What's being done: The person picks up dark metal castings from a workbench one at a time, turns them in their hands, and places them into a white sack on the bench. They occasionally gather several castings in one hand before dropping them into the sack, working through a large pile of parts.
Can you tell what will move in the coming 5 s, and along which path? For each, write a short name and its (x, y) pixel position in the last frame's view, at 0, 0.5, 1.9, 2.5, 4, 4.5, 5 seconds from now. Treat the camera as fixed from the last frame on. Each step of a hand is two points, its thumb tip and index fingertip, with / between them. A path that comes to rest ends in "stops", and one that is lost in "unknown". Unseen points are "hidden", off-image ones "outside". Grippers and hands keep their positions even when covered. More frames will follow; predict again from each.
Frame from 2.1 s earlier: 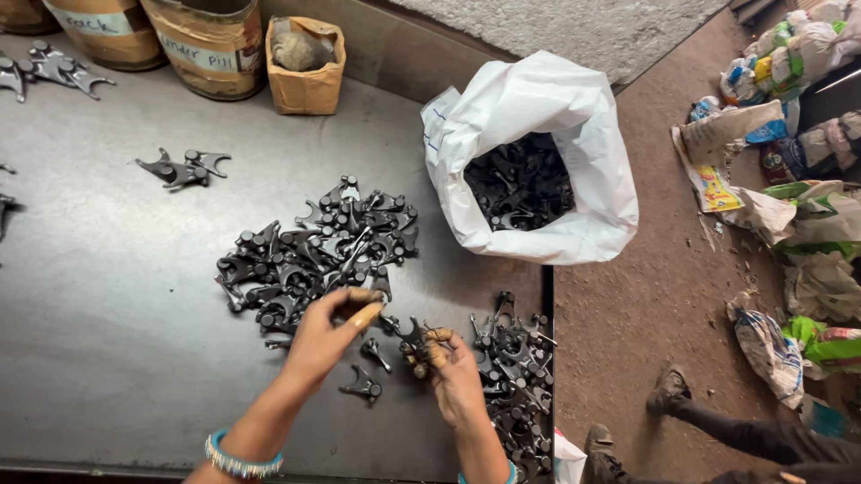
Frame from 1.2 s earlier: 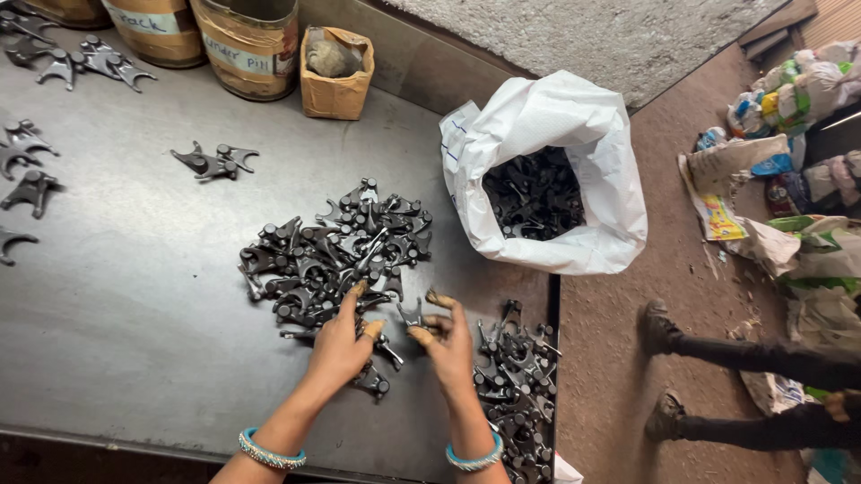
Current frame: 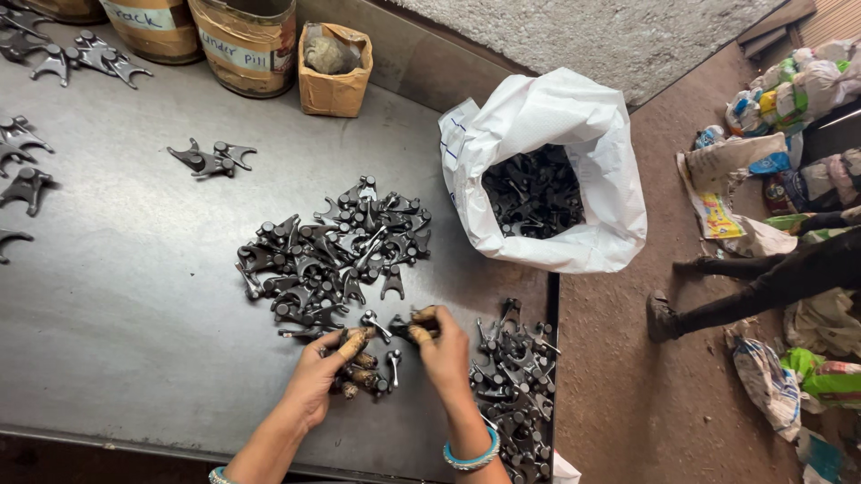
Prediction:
dark forked metal casting: (394, 366) (394, 366) (394, 366) (394, 366) (447, 351) (437, 355) (451, 360)
handful of dark metal castings: (347, 368) (371, 367) (364, 369) (343, 401) (365, 363) (377, 372) (379, 370)
left hand: (356, 340)/(365, 334) (386, 342)/(372, 307) (353, 333)/(376, 341) (361, 393)/(368, 387) (357, 338)/(370, 336) (374, 348)/(387, 347) (379, 341)/(395, 340)
right hand: (411, 326)/(419, 315) (414, 329)/(432, 309) (405, 333)/(407, 321) (398, 341)/(415, 313) (464, 351)/(452, 339) (460, 350)/(449, 360) (479, 368)/(455, 363)

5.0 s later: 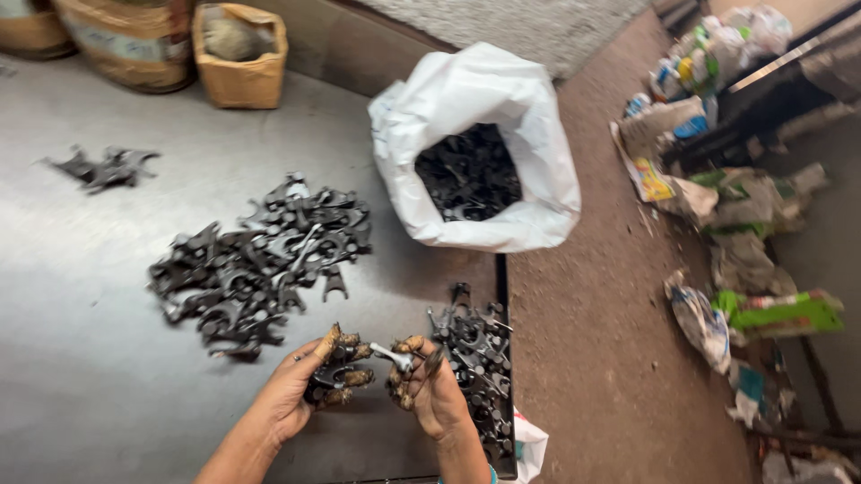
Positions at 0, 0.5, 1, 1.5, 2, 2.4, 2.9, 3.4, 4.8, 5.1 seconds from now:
dark forked metal casting: (394, 356) (508, 385) (510, 412) (486, 407) hidden hidden hidden hidden hidden hidden
handful of dark metal castings: (331, 372) (439, 180) hidden hidden hidden hidden hidden hidden hidden hidden
dark forked metal casting: hidden hidden hidden hidden hidden hidden (369, 377) (392, 375) hidden hidden
dark forked metal casting: hidden hidden hidden hidden hidden hidden hidden hidden (373, 320) (412, 333)
left hand: (328, 342)/(346, 339) (442, 186)/(433, 154) (486, 400)/(503, 385) (449, 414)/(475, 396) (303, 377)/(305, 303) (286, 399)/(282, 303) (317, 371)/(319, 297) (327, 343)/(307, 303) (296, 351)/(319, 350) (308, 350)/(332, 349)
right hand: (433, 356)/(410, 354) (505, 388)/(508, 381) (503, 382)/(508, 396) (473, 383)/(478, 401) (481, 380)/(479, 385) (526, 361)/(535, 352) (380, 390)/(388, 363) (401, 378)/(403, 366) (387, 331)/(385, 303) (428, 338)/(426, 309)

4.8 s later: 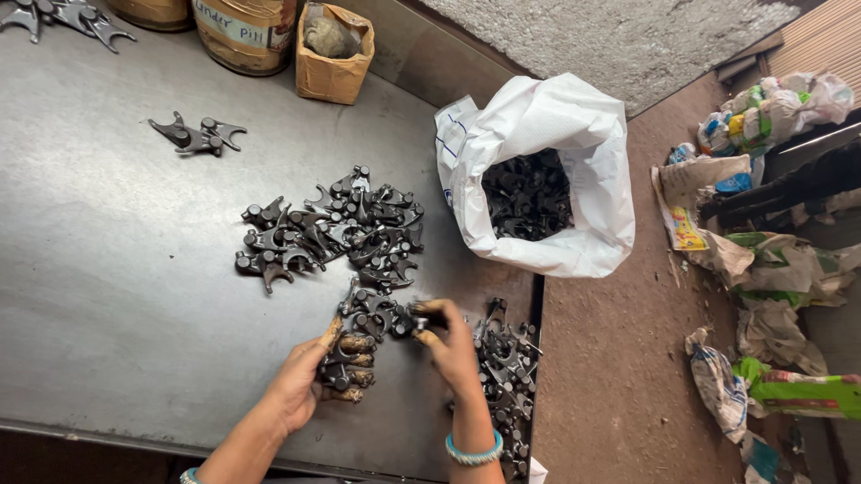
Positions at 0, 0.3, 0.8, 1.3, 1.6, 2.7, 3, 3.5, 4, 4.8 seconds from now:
dark forked metal casting: (408, 321) (444, 341) (436, 346) (432, 348) (381, 366) hidden hidden hidden hidden hidden
handful of dark metal castings: (336, 368) (351, 367) (364, 369) (367, 368) (367, 362) (341, 377) (349, 374) (328, 365) (338, 372) (323, 367)
dark forked metal casting: hidden hidden hidden hidden hidden (387, 314) (392, 316) (411, 349) hidden hidden
dark forked metal casting: hidden hidden hidden hidden hidden hidden hidden (373, 307) (379, 307) (427, 340)
left hand: (330, 338)/(351, 340) (342, 339)/(363, 342) (354, 341)/(374, 346) (359, 340)/(378, 342) (356, 336)/(383, 345) (338, 345)/(352, 343) (338, 337)/(357, 340) (315, 332)/(337, 326) (323, 339)/(346, 337) (301, 335)/(321, 340)
right hand: (418, 335)/(422, 306) (460, 348)/(461, 320) (450, 350)/(451, 322) (447, 357)/(451, 328) (413, 382)/(408, 373) (411, 363)/(413, 356) (395, 330)/(409, 294) (414, 355)/(421, 337) (384, 313)/(390, 293) (411, 346)/(428, 328)

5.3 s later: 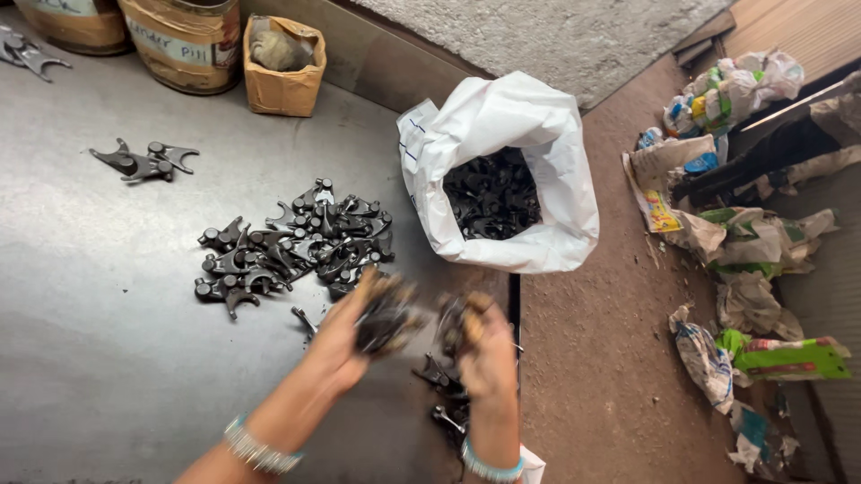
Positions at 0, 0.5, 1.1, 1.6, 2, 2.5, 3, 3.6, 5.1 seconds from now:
dark forked metal casting: hidden hidden hidden hidden (346, 340) (422, 338) hidden hidden hidden
handful of dark metal castings: hidden hidden hidden (326, 378) (302, 365) (340, 374) (313, 370) (312, 370) hidden
dark forked metal casting: hidden hidden hidden hidden hidden hidden (367, 378) (392, 368) hidden
left hand: (366, 277)/(394, 282) (358, 296)/(352, 276) (344, 383)/(328, 312) (339, 360)/(339, 353) (304, 348)/(316, 342) (345, 349)/(358, 350) (296, 343)/(325, 339) (298, 335)/(328, 336) (382, 237)/(365, 201)
right hand: (470, 315)/(471, 300) (376, 336)/(364, 307) (393, 364)/(403, 340) (402, 356)/(393, 349) (359, 357)/(353, 327) (429, 331)/(421, 315) (372, 390)/(376, 366) (408, 372)/(406, 361) (445, 263)/(452, 255)

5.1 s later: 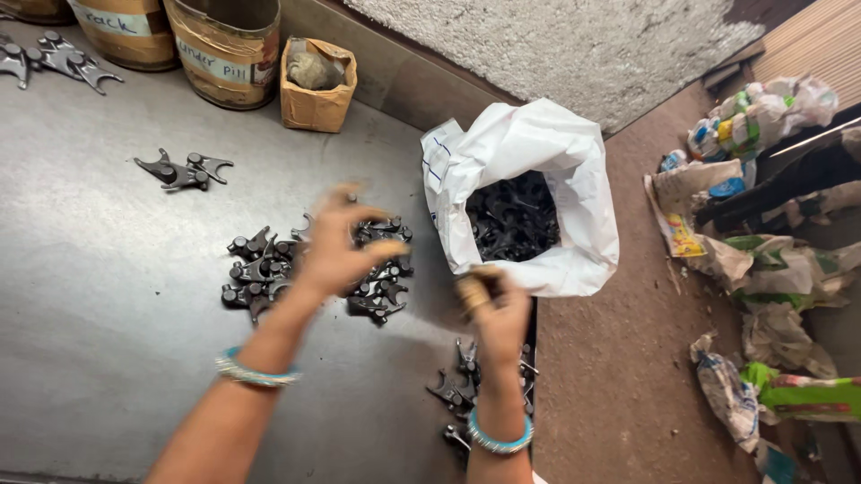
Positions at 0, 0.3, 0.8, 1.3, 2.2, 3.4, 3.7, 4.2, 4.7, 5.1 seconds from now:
dark forked metal casting: (377, 309) (370, 312) (397, 373) (383, 389) hidden hidden hidden hidden hidden hidden
handful of dark metal castings: hidden hidden hidden hidden (313, 397) (321, 401) (289, 385) (340, 409) (303, 392) (336, 377)
dark forked metal casting: hidden hidden hidden hidden hidden hidden hidden (358, 356) (353, 366) (416, 361)
left hand: (404, 252)/(389, 217) (270, 319)/(260, 233) (326, 368)/(290, 299) (337, 372)/(338, 362) (328, 376)/(317, 348) (317, 356)/(346, 369) (300, 353)/(313, 337) (352, 376)/(364, 368) (294, 357)/(320, 363) (331, 335)/(363, 348)
right hand: (464, 281)/(471, 274) (355, 340)/(382, 305) (412, 373)/(413, 368) (396, 388)/(396, 378) (392, 397)/(394, 365) (374, 364)/(377, 350) (336, 389)/(350, 367) (421, 380)/(422, 363) (367, 378)/(369, 360) (438, 359)/(427, 353)

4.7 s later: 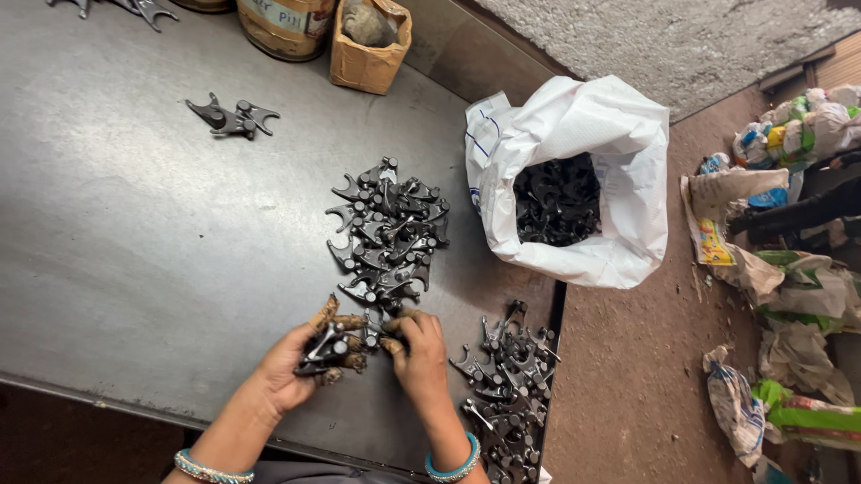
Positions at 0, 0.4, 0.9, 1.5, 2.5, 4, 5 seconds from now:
handful of dark metal castings: (327, 350) (362, 339) hidden hidden hidden hidden hidden
dark forked metal casting: (378, 331) (439, 333) (527, 262) hidden hidden hidden hidden
dark forked metal casting: hidden hidden hidden hidden hidden (435, 327) (432, 345)
left hand: (321, 315)/(345, 323) (361, 298)/(390, 314) (511, 249)/(505, 215) (350, 310)/(355, 248) (376, 329)/(382, 323) (359, 327)/(382, 339) (358, 321)/(377, 316)
right hand: (390, 343)/(394, 326) (461, 334)/(450, 327) (527, 266)/(538, 255) (366, 374)/(381, 361) (411, 337)/(414, 305) (430, 341)/(447, 322) (410, 350)/(419, 336)

